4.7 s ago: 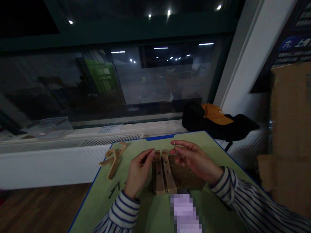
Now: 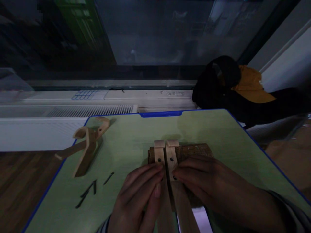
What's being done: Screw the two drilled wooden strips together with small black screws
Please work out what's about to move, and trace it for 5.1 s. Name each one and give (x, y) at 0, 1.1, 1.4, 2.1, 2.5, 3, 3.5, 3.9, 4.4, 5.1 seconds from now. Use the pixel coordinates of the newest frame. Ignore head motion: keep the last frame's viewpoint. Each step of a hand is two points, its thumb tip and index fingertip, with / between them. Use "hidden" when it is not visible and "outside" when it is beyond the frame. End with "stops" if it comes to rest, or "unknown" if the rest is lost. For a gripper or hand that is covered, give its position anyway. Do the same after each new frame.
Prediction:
black-handled screwdriver: hidden hidden hidden (241, 201) (248, 193) (240, 175) (223, 139) (202, 148) (194, 149) (190, 150)
left hand: (156, 190)/(166, 176) (155, 189)/(167, 173) (154, 185)/(167, 173) (157, 171)/(158, 159) unknown
right hand: (182, 185)/(175, 188) (186, 179)/(173, 174) (209, 174)/(193, 163) (244, 212)/(243, 196) (248, 201)/(246, 189) unknown

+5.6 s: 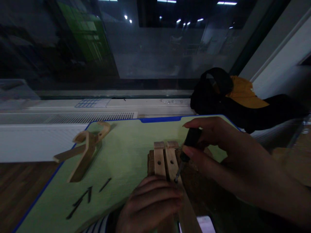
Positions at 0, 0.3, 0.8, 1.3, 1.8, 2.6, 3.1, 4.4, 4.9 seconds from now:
black-handled screwdriver: (188, 148) (189, 151) (192, 157) (187, 151) (185, 152) (188, 158) stops
left hand: outside/(194, 210) outside/(196, 207) (158, 179)/(167, 177) (178, 170)/(182, 162) (178, 169)/(179, 170) (188, 170)/(182, 163) (181, 169)/(180, 167) (183, 169)/(180, 171) (181, 169)/(180, 170)
right hand: (188, 153)/(185, 128) (187, 157)/(187, 132) (190, 166)/(188, 142) (188, 164)/(184, 145) (186, 168)/(183, 146) (200, 166)/(184, 150) (197, 173)/(186, 154) (197, 168)/(183, 150) (196, 169)/(181, 140)

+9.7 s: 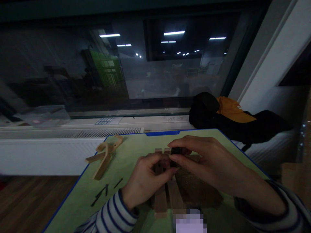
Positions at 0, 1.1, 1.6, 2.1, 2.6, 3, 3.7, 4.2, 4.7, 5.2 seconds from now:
left hand: (173, 167)/(171, 167) (172, 167)/(173, 167) (173, 165)/(174, 165) (176, 166)/(177, 165) (177, 164)/(177, 166) (177, 163)/(178, 166) (174, 163)/(176, 166) (175, 164)/(175, 167) stops
right hand: (175, 158)/(168, 151) (174, 155)/(166, 147) (174, 157)/(165, 143) (174, 153)/(166, 152) (174, 151)/(167, 149) (176, 151)/(167, 147) (172, 153)/(167, 150) (175, 153)/(166, 148) (174, 151)/(168, 152) (171, 151)/(170, 152)

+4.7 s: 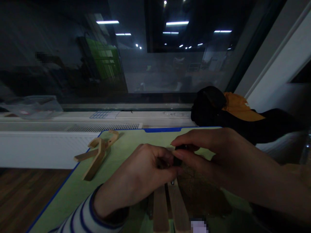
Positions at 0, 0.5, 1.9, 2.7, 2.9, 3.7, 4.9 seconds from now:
left hand: (178, 167)/(178, 172) (180, 169)/(178, 173) (180, 168)/(177, 173) (174, 172)/(177, 179) (177, 172)/(178, 177) (177, 171)/(180, 174) (175, 174)/(179, 178)
right hand: (180, 154)/(172, 154) (176, 154)/(174, 154) (180, 158)/(171, 153) (178, 161)/(173, 158) (178, 159)/(175, 156) (180, 160)/(171, 160) (180, 162)/(174, 161)

